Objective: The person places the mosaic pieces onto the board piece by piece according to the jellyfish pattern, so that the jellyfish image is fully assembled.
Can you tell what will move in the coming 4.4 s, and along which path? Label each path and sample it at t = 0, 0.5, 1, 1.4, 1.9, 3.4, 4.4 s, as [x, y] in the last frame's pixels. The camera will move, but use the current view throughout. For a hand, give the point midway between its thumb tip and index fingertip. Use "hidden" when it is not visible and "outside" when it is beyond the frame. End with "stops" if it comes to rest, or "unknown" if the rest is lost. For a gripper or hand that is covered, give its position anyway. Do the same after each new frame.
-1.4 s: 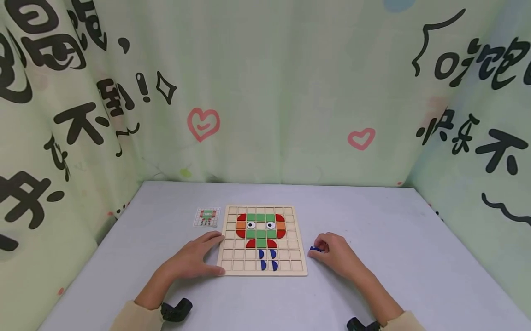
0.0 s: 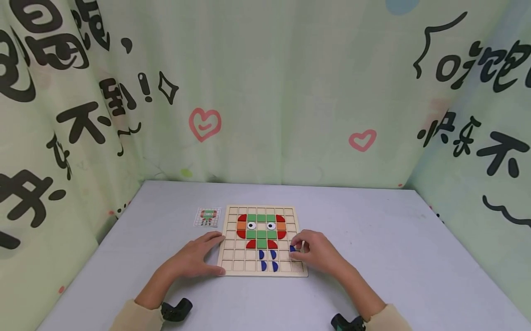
blue semicircle mosaic piece: [293, 248] [263, 252] [253, 253] stops
blue semicircle mosaic piece: [309, 252] [309, 252] [309, 252] [309, 252] hidden [316, 249] [264, 257]
right hand: [297, 249] [268, 252] [257, 253] [269, 251] [308, 247] [319, 248] [271, 257]

